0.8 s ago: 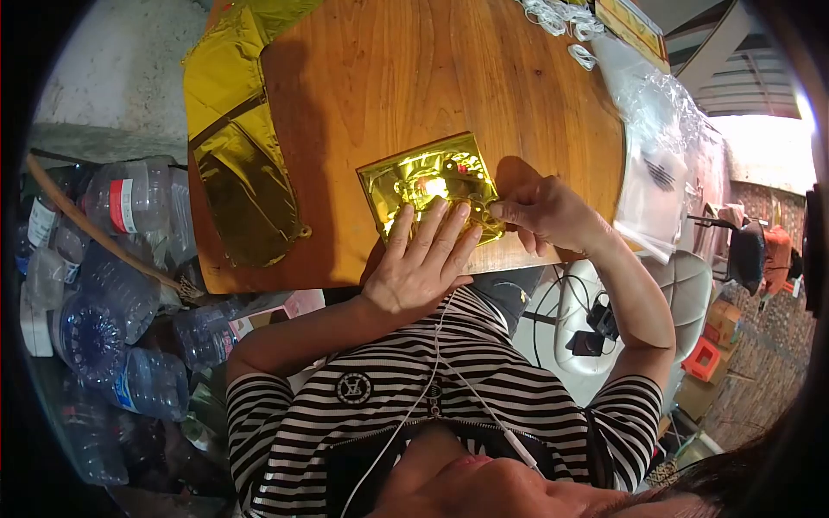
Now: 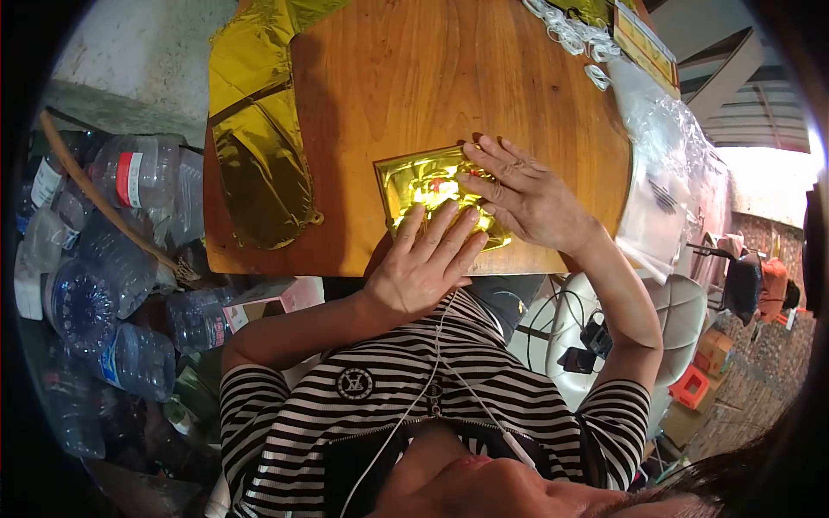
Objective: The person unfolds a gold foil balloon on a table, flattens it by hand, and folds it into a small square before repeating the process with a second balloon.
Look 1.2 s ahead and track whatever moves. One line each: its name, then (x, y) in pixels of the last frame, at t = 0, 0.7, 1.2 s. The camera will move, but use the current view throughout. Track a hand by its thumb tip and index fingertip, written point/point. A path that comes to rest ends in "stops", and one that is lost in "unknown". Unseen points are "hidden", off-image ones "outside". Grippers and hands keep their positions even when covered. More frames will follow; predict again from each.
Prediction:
folded gold foil balloon: (440, 198) (500, 265) (491, 204)
left hand: (466, 283)/(479, 234) (462, 280)/(495, 251) (452, 178)/(456, 166)
right hand: (488, 210)/(465, 176) (509, 294)/(515, 241) (519, 155)/(500, 160)

